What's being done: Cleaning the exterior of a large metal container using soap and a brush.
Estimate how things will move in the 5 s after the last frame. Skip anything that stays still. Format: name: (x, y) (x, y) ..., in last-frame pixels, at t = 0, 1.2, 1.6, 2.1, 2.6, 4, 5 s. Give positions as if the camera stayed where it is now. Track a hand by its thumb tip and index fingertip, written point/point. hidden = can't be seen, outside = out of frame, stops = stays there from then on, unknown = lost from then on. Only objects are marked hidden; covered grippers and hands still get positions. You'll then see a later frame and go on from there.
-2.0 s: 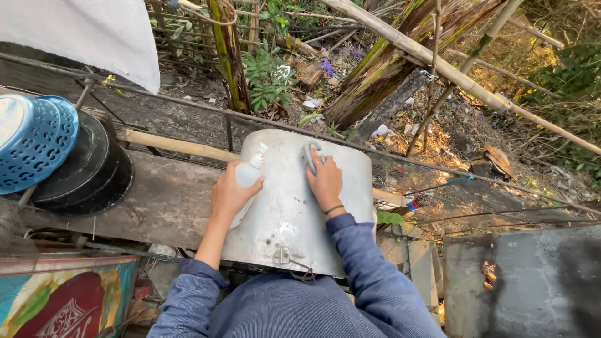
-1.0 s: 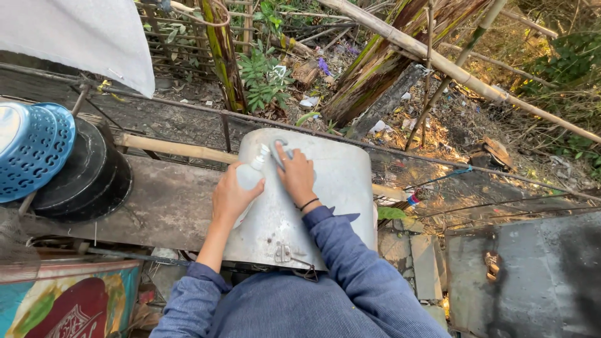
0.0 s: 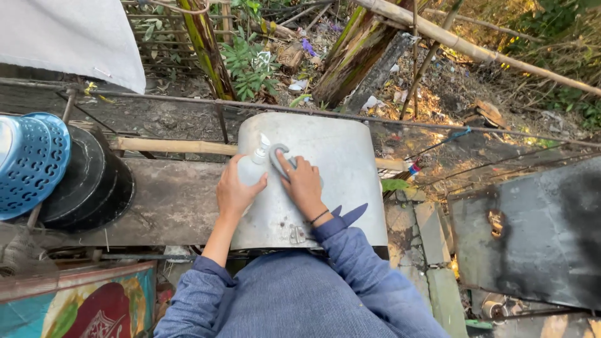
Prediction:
white soap pump bottle: (250, 174) (262, 181) (271, 178) (283, 171) (279, 170) (274, 183) (266, 203)
gray scrub brush with red bristles: (284, 163) (325, 174) (339, 179) (356, 171) (373, 169) (379, 199) (351, 198)
left hand: (268, 178)/(245, 156) (280, 183)/(257, 163) (294, 179)/(271, 159) (305, 178)/(284, 156) (299, 173)/(275, 153) (294, 179)/(268, 164) (286, 205)/(262, 187)
right hand: (285, 179)/(280, 151) (317, 188)/(318, 162) (331, 193)/(334, 168) (347, 183)/(351, 158) (363, 179)/(371, 154) (370, 211)/(375, 186) (344, 211)/(345, 186)

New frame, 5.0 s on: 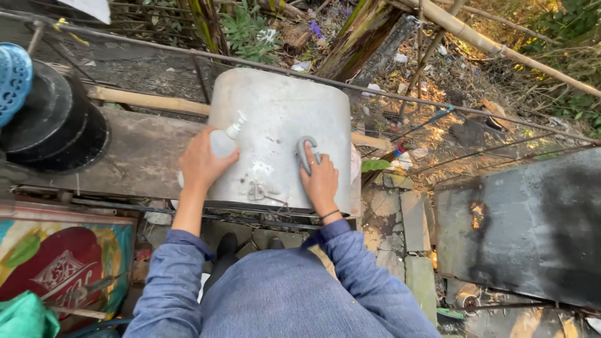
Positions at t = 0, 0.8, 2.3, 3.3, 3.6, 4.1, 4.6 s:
white soap pump bottle: (218, 147) (200, 153) (177, 145) (235, 150) (241, 147) (250, 147) (251, 146)
gray scrub brush with red bristles: (309, 156) (240, 156) (229, 164) (277, 162) (307, 174) (335, 175) (340, 169)
left hand: (238, 152)/(215, 131) (218, 154)/(197, 130) (188, 137)/(174, 122) (255, 147)/(240, 127) (260, 145)/(240, 126) (268, 149)/(247, 128) (270, 150)/(248, 129)
right hand: (301, 170)/(303, 142) (245, 172)/(235, 142) (231, 184)/(216, 152) (273, 180)/(273, 149) (300, 190)/(306, 159) (326, 188)/(335, 161) (331, 184)/(341, 156)

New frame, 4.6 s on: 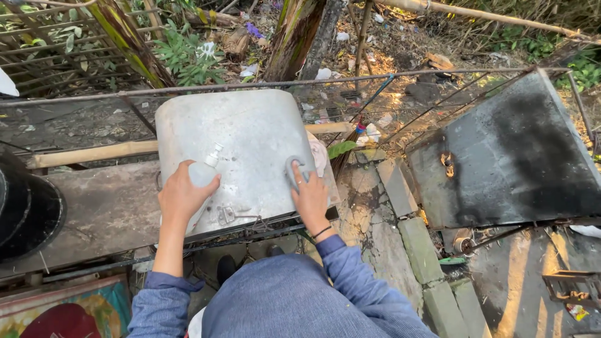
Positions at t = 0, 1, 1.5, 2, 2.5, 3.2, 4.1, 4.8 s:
white soap pump bottle: (200, 181) (203, 170) (206, 169) (204, 168) (201, 170) (197, 176) (294, 114) (293, 105)
gray scrub brush with red bristles: (297, 175) (258, 154) (232, 138) (223, 140) (219, 140) (216, 150) (309, 124) (320, 138)
left hand: (219, 180)/(192, 165) (213, 171)/(195, 143) (197, 140)/(191, 133) (191, 138)/(194, 134) (188, 139)/(199, 139) (186, 143)/(194, 142) (300, 126)/(291, 94) (302, 118)/(292, 88)
right hand: (293, 191)/(293, 162) (258, 147)/(253, 135) (235, 123)/(226, 121) (224, 123)/(215, 117) (217, 126)/(210, 123) (217, 135)/(210, 127) (304, 134)/(312, 115) (316, 145)/(324, 129)

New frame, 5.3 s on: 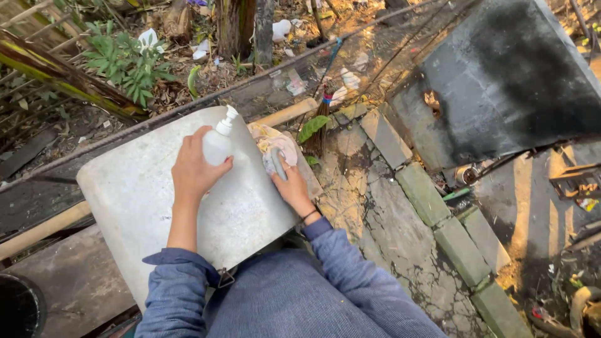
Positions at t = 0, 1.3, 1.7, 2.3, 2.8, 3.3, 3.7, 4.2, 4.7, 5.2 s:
white soap pump bottle: (216, 148) (228, 164) (218, 158) (227, 151) (188, 174) (68, 251) outside (21, 294) (65, 285) (59, 287)
gray scrub brush with red bristles: (276, 164) (269, 167) (257, 162) (249, 130) (270, 152) (185, 184) (77, 243) (64, 244) (107, 239) (78, 256)
left hand: (230, 161)/(211, 130) (240, 178)/(224, 145) (235, 164)/(209, 136) (241, 153)/(213, 128) (207, 173)/(167, 154) (96, 242)/outside (35, 296)/outside (58, 297)/outside (100, 303)/(54, 275) (52, 272)/(33, 257)
right hand: (272, 175)/(278, 153) (267, 177)/(273, 155) (252, 173)/(256, 146) (244, 144)/(240, 117) (264, 148)/(261, 138) (181, 169)/(169, 171) (59, 233)/(62, 230) (59, 232)/(53, 228) (103, 226)/(98, 216) (72, 242)/(65, 234)

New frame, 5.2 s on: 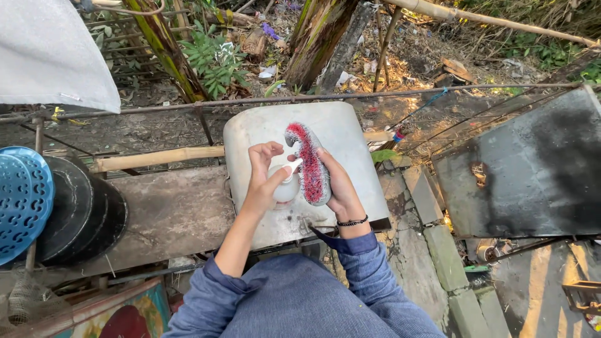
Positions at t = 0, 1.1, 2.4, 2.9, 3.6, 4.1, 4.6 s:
white soap pump bottle: (285, 185) (288, 182) (194, 208) (207, 207) (205, 206) (204, 205) (213, 188)
gray scrub brush with red bristles: (309, 164) (311, 162) (241, 138) (224, 129) (214, 138) (222, 142) (241, 112)
left hand: (288, 170)/(273, 154) (292, 165)/(279, 151) (198, 201)/(186, 189) (208, 199)/(201, 188) (208, 201)/(203, 191) (203, 198)/(197, 189) (213, 181)/(209, 172)
right hand: (320, 149)/(300, 144) (323, 149)/(307, 146) (244, 149)/(237, 135) (222, 133)/(226, 132) (216, 140)/(216, 140) (232, 147)/(219, 137) (247, 130)/(236, 111)

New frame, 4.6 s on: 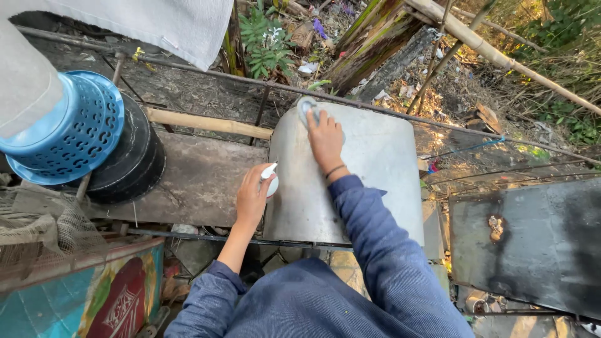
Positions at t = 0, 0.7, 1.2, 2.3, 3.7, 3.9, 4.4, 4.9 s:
white soap pump bottle: (269, 182) (274, 159) (277, 160) (270, 163) (253, 204) (238, 224) (240, 241) (261, 212)
gray scrub brush with red bristles: (311, 115) (318, 124) (305, 129) (311, 142) (308, 188) (292, 221) (289, 229) (293, 199)
left hand: (271, 176)/(269, 166) (273, 150)/(272, 141) (288, 156)/(275, 148) (275, 159)/(267, 149) (268, 201)/(238, 193) (254, 220)/(222, 218) (256, 234)/(223, 235) (276, 207)/(247, 204)
right hand: (310, 133)/(307, 112) (316, 141)/(316, 117) (312, 143)/(303, 124) (316, 162)/(310, 136) (320, 205)/(304, 188) (303, 223)/(298, 214) (304, 227)/(295, 222) (301, 200)/(297, 192)

